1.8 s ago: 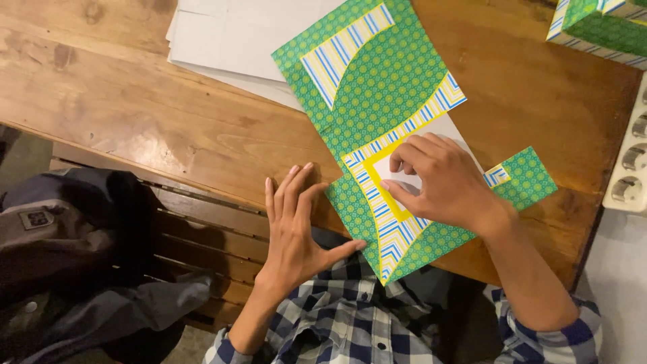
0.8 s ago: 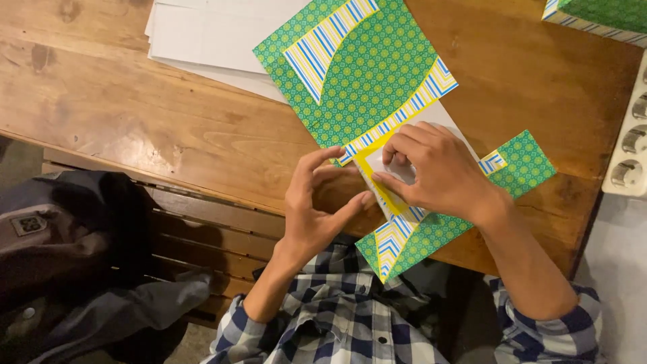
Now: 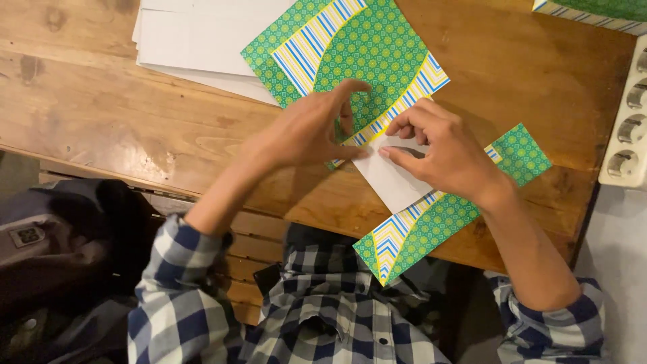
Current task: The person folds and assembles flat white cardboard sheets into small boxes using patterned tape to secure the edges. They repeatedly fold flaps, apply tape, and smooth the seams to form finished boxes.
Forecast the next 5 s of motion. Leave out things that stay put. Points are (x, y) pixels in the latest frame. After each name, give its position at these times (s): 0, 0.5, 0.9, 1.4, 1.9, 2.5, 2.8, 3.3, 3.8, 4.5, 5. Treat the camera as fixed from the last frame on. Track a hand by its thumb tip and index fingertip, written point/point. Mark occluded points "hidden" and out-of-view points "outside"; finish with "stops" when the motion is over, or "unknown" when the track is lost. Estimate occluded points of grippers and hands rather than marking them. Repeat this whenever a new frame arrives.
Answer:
left hand: (360, 159)/(368, 91) (356, 160)/(378, 80) (361, 161)/(376, 73) (360, 167)/(374, 68) (369, 171)/(377, 68) (386, 192)/(383, 71) (390, 196)/(392, 79) (399, 209)/(426, 105) (396, 210)/(420, 103) (366, 159)/(357, 44) (373, 174)/(382, 70)
right hand: (390, 149)/(392, 134) (381, 185)/(377, 129) (378, 184)/(379, 90) (377, 183)/(381, 91) (383, 176)/(381, 94) (388, 173)/(381, 96) stops

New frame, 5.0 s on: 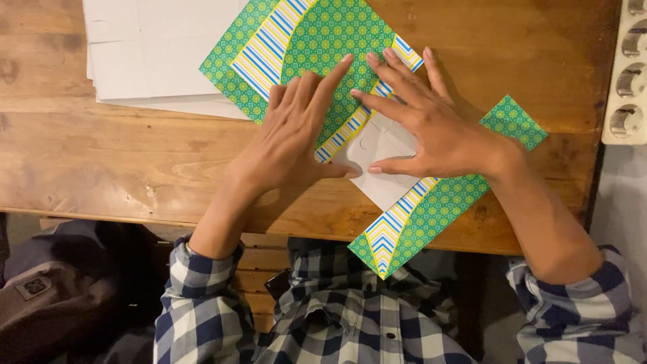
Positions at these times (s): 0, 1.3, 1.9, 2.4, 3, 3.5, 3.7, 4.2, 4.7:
left hand: (358, 172)/(345, 62) (363, 177)/(357, 67) (347, 162)/(315, 39) (361, 160)/(339, 51) (364, 172)/(355, 64) (383, 197)/(388, 88) (389, 205)/(398, 96) (389, 201)/(401, 103) (387, 196)/(398, 135)
right hand: (371, 170)/(353, 93) (372, 171)/(352, 92) (373, 171)/(351, 92) (372, 172)/(354, 95) (372, 171)/(352, 94) (373, 173)/(355, 97) (373, 172)/(352, 88) (426, 102)/(415, 47) (410, 80)/(417, 24)

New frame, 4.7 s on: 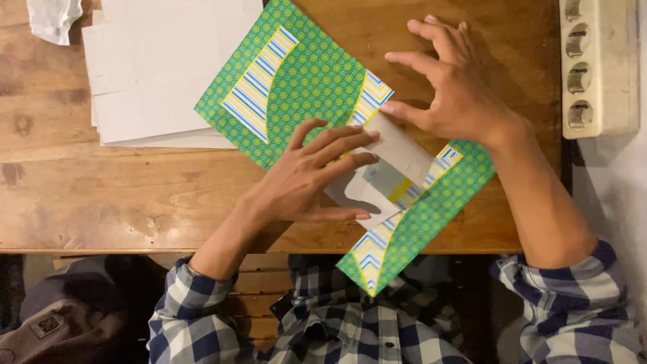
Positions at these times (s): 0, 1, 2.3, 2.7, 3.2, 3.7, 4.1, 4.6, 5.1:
green patterned cardboard box blank with white reverse: (336, 135) (339, 144) (340, 148) (334, 167) (357, 159) (341, 147) (350, 176) (348, 167) (348, 168)
left hand: (371, 216)/(376, 159) (378, 199)/(377, 160) (360, 220)/(359, 189) (308, 231)/(318, 234) (227, 200)/(215, 183) (181, 147)/(182, 128) (248, 126)/(252, 104) (379, 175)/(382, 138) (386, 172)/(387, 140)
right hand: (386, 108)/(388, 58) (389, 134)/(390, 55) (413, 131)/(365, 110) (390, 142)/(379, 141) (480, 172)/(429, 135) (558, 132)/(498, 129) (470, 94)/(490, 121) (439, 111)/(459, 133) (430, 97)/(413, 98)

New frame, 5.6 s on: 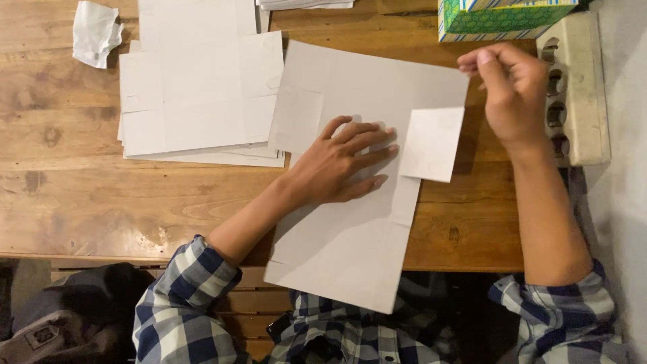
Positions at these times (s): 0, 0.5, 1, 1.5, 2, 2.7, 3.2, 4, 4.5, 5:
green patterned cardboard box blank with white reverse: (354, 170) (366, 171) (371, 166) (358, 175) (349, 178) (331, 184) (331, 179) stops
left hand: (384, 177)/(396, 149) (399, 220)/(421, 181) (395, 194)/(405, 173) (388, 200)/(401, 145) (393, 204)/(401, 139) (371, 160)/(365, 128) (398, 195)/(398, 136) stops
right hand: (482, 54)/(462, 61) (432, 115)/(444, 82) (438, 133)/(434, 123) (447, 90)/(465, 124) (418, 127)/(411, 123) (393, 159)/(386, 141) (401, 109)/(410, 108) (398, 123)/(410, 99) (405, 142)/(412, 100) (414, 158)/(414, 97)

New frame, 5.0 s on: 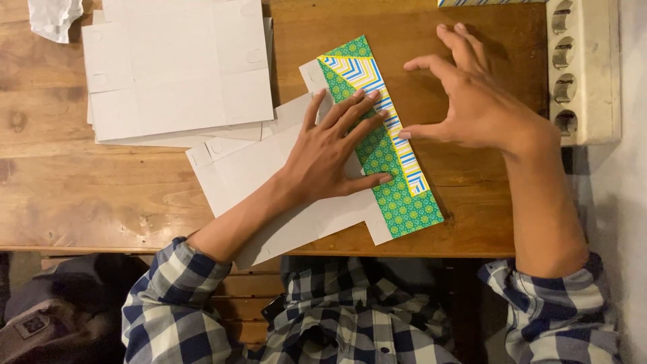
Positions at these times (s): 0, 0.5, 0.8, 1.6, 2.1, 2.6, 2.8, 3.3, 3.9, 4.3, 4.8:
right hand: (407, 138)/(408, 70) (412, 159)/(410, 56) (417, 176)/(406, 65) (382, 88)/(414, 54) (393, 115)/(413, 46) (404, 130)/(419, 43) (405, 138)/(417, 45) (415, 166)/(410, 56) (388, 92)/(415, 36) (391, 96)/(414, 39) (402, 122)/(412, 48)

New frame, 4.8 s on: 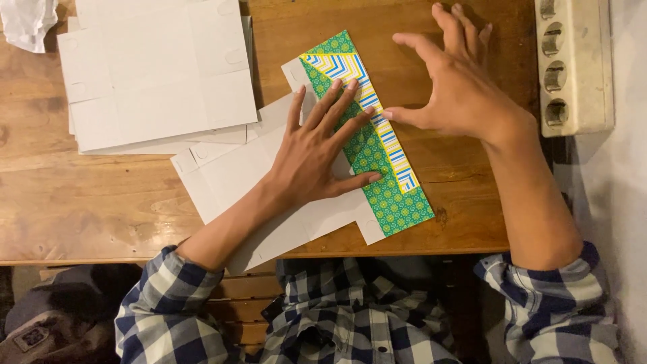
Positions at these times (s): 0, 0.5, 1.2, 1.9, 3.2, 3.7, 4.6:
right hand: (389, 118)/(396, 41) (396, 135)/(396, 45) (405, 170)/(390, 62) (369, 83)/(406, 44) (402, 160)/(390, 55) (383, 101)/(406, 46) (383, 115)/(406, 62)

